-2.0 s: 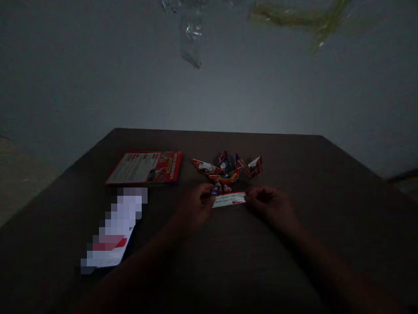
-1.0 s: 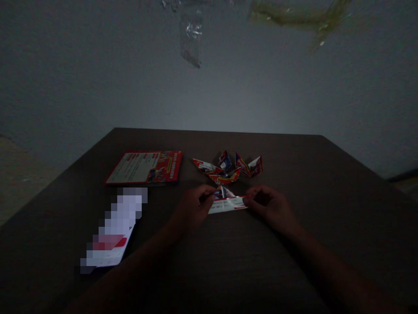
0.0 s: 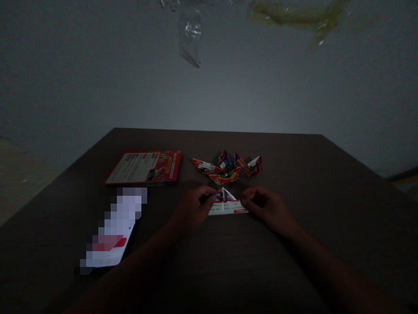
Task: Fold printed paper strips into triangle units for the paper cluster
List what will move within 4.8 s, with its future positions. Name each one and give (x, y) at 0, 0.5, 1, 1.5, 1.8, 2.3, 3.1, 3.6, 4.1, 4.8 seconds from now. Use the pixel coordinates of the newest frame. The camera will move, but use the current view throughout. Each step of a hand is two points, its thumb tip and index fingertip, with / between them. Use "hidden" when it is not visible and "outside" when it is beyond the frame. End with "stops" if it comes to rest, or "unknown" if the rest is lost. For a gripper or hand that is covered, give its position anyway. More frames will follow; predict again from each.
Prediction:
folded printed paper with a white and blue brim: (225, 203) (223, 212) (225, 213) (228, 211) (228, 219) (231, 222) (229, 211) (226, 206) (219, 197) (233, 222)
left hand: (216, 197)/(219, 194) (218, 199)/(221, 197) (222, 206)/(222, 198) (223, 203)/(222, 203) (234, 207)/(232, 208) (233, 208)/(231, 220) (228, 198)/(228, 208) (224, 193)/(225, 203) (214, 187)/(217, 198) (235, 206)/(235, 216)
right hand: (243, 202)/(245, 199) (243, 202)/(244, 196) (247, 194)/(249, 186) (246, 192)/(247, 202) (241, 196)/(243, 204) (239, 196)/(241, 206) (234, 203)/(235, 211) (232, 208)/(233, 216) (231, 211)/(234, 218) (241, 197)/(242, 205)

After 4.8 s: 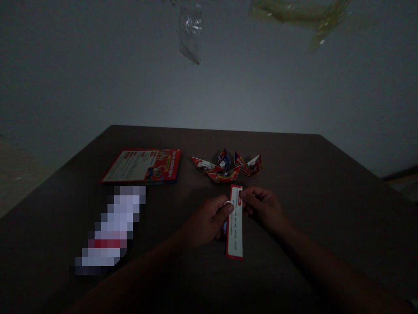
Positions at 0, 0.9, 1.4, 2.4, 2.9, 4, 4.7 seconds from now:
folded printed paper with a white and blue brim: (233, 222) (232, 223) (223, 201) (230, 219) (225, 222) (229, 203) (226, 199)
left hand: (235, 206)/(235, 215) (234, 207)/(233, 217) (219, 188)/(220, 198) (232, 205)/(230, 214) (230, 208)/(224, 214) (228, 211)/(226, 211) (218, 210)/(219, 213)
right hand: (241, 196)/(242, 204) (241, 197)/(241, 206) (232, 213)/(236, 220) (237, 202)/(242, 215) (243, 194)/(245, 203) (236, 208)/(232, 205) (230, 222)/(223, 210)

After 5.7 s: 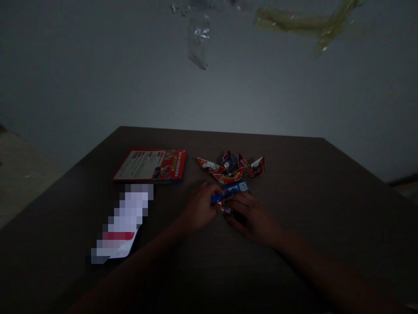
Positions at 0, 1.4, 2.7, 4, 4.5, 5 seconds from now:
folded printed paper with a white and blue brim: (227, 195) (228, 198) (225, 205) (225, 201) (225, 199) (228, 197)
left hand: (219, 206)/(223, 194) (224, 207)/(218, 197) (222, 205)/(221, 204) (215, 203)/(221, 206) (220, 197)/(220, 200) (216, 192)/(218, 191)
right hand: (230, 219)/(222, 209) (228, 217)/(223, 207) (232, 207)/(229, 208) (233, 209)/(228, 209) (234, 208)/(230, 208) (246, 195)/(242, 193)

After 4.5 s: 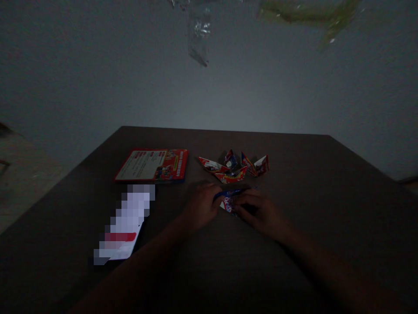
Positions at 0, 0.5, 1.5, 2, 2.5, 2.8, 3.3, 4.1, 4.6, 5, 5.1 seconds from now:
folded printed paper with a white and blue brim: (228, 199) (231, 197) (231, 194) (232, 193) (231, 193) (231, 193) (230, 193) (231, 193) (233, 192) (235, 179) (236, 179)
left hand: (223, 197)/(223, 199) (219, 192)/(221, 191) (232, 209)/(235, 207) (232, 209)/(235, 208) (232, 210)/(235, 208) (234, 214)/(236, 209) (234, 214)/(236, 209) (230, 208)/(231, 210) (234, 210)/(233, 214) (227, 193)/(227, 188) (221, 187)/(219, 178)
right hand: (238, 208)/(234, 208) (250, 194)/(246, 192) (245, 209)/(237, 199) (244, 206)/(237, 200) (242, 208)/(238, 202) (242, 209)/(238, 203) (242, 209)/(238, 202) (241, 207)/(239, 203) (240, 208)/(240, 204) (246, 195)/(246, 194) (248, 194)/(247, 194)

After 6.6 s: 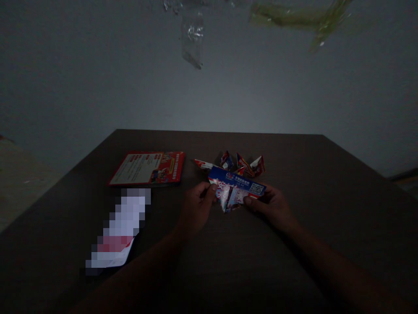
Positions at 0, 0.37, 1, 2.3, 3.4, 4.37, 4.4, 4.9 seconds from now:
folded printed paper with a white and blue brim: (234, 189) (235, 191) (236, 190) (237, 192) (235, 206) (240, 203) (240, 203) (232, 194)
left hand: (217, 186)/(217, 198) (220, 190)/(218, 202) (219, 190)/(217, 201) (223, 194)/(218, 206) (222, 199)/(223, 198) (229, 202)/(223, 198) (228, 200)/(222, 197) (218, 185)/(214, 198)
right hand: (245, 201)/(247, 194) (249, 192)/(249, 185) (250, 195)/(250, 180) (250, 193)/(248, 188) (243, 201)/(241, 201) (246, 196)/(247, 204) (246, 196)/(246, 203) (251, 192)/(252, 211)

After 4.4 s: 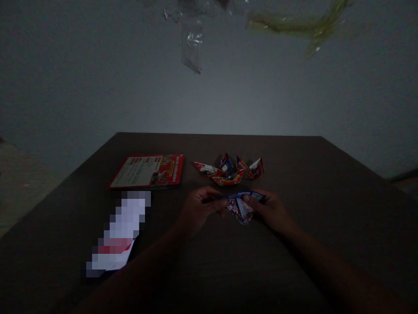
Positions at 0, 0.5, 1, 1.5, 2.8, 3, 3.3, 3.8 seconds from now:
folded printed paper with a white and blue brim: (239, 205) (231, 196) (233, 198) (231, 195) (232, 194) (231, 194) stops
left hand: (227, 202)/(222, 199) (217, 187)/(214, 200) (218, 190)/(217, 198) (217, 189)/(215, 197) (222, 196)/(219, 201) (222, 197)/(220, 202) (225, 200)/(220, 206) (226, 200)/(219, 204)
right hand: (245, 198)/(246, 205) (251, 194)/(251, 213) (248, 196)/(242, 202) (243, 201)/(242, 200) (245, 198)/(239, 196) (246, 197)/(241, 203) (246, 199)/(244, 210) (245, 199)/(241, 209)

